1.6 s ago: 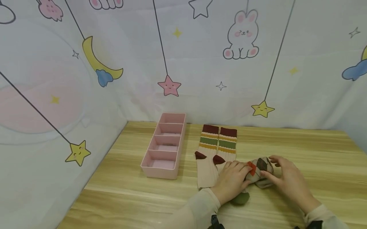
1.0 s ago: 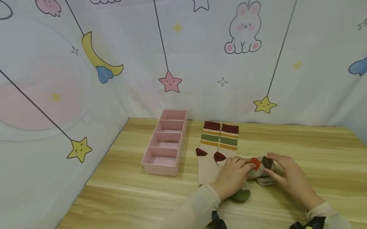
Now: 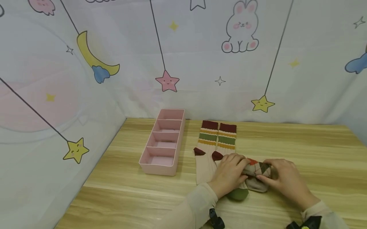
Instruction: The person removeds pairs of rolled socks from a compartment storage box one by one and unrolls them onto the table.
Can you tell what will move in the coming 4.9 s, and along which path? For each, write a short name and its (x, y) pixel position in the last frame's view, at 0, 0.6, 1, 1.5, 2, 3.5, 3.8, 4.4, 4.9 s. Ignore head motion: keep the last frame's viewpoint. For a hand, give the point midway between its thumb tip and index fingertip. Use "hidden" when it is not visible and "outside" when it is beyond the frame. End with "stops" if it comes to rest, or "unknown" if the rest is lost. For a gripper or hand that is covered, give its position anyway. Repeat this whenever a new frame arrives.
beige argyle sock: (257, 169) (256, 169) (255, 169) (251, 166) (250, 165) hidden hidden hidden hidden
left hand: (244, 167) (244, 166) (245, 169) (249, 186) (247, 192) stops
right hand: (255, 168) (254, 168) (251, 168) (254, 166) (253, 163) (252, 158) (252, 155) (253, 148) (254, 143)

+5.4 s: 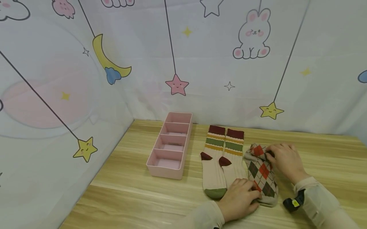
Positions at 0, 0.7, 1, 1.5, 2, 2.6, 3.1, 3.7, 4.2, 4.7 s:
beige argyle sock: (263, 176) (263, 174) (262, 174) (262, 173) (262, 172) (261, 171) (262, 171) (262, 169) stops
right hand: (261, 151) (261, 150) (262, 148) (264, 144) (264, 143) (263, 144) (264, 141) (265, 136) (266, 132) (266, 132)

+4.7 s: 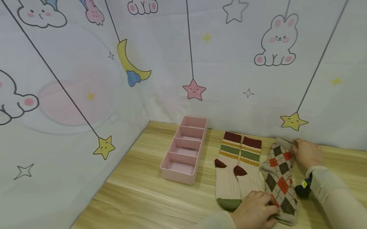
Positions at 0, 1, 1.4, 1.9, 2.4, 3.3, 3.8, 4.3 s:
beige argyle sock: (280, 180) (280, 181) (280, 180) (280, 181) (281, 178) (287, 177) (294, 179) (305, 185)
left hand: (272, 214) (273, 212) (271, 211) (272, 210) (272, 208) (279, 208) (289, 214) (302, 221)
right hand: (287, 142) (289, 140) (286, 144) (284, 146) (285, 144) (293, 142) (301, 143) (309, 147)

